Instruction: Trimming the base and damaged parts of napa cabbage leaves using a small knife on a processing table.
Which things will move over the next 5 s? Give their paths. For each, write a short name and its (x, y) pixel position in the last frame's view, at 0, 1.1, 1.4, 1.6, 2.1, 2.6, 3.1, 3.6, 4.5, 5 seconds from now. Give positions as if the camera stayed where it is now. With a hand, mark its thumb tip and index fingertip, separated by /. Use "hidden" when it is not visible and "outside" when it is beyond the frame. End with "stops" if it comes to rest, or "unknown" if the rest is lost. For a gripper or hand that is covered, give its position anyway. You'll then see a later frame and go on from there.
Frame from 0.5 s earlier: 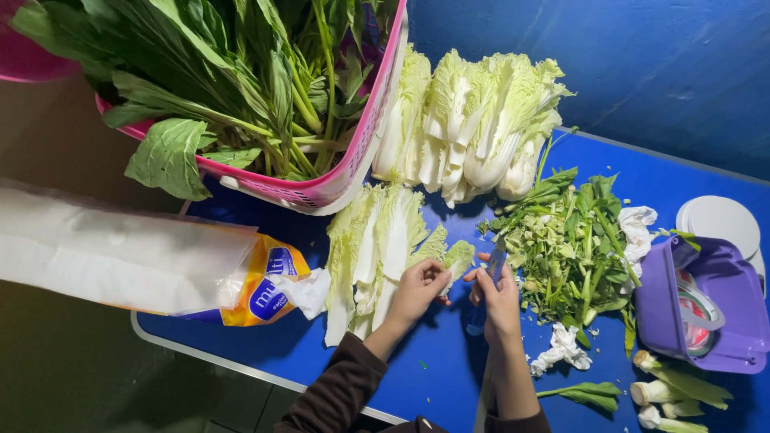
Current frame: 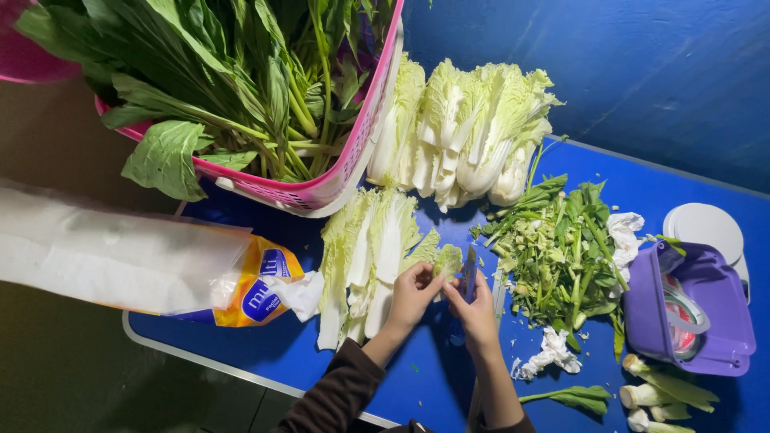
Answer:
small napa cabbage leaf: (448, 262) (449, 260) (455, 261) (471, 272) (469, 274) (448, 279) (449, 282) (469, 283) (444, 262) (436, 258)
small blue knife: (468, 281) (474, 283) (476, 281) (488, 282) (492, 281) (480, 279) (484, 279) (504, 280) (470, 305) (491, 304)
left hand: (445, 277)/(436, 272) (448, 277)/(440, 279) (446, 279)/(441, 280) (454, 288)/(451, 294) (451, 285)/(449, 282) (449, 280)/(445, 282) (449, 280)/(447, 282) (459, 288)/(458, 284) (428, 267)/(430, 261) (422, 265)/(426, 261)
right hand: (445, 284)/(457, 269) (450, 283)/(456, 284) (456, 276)/(463, 272) (462, 278)/(470, 281) (480, 271)/(477, 285) (460, 277)/(460, 281) (466, 275)/(462, 271) (487, 270)/(485, 271) (469, 274)/(456, 252) (496, 266)/(493, 243)

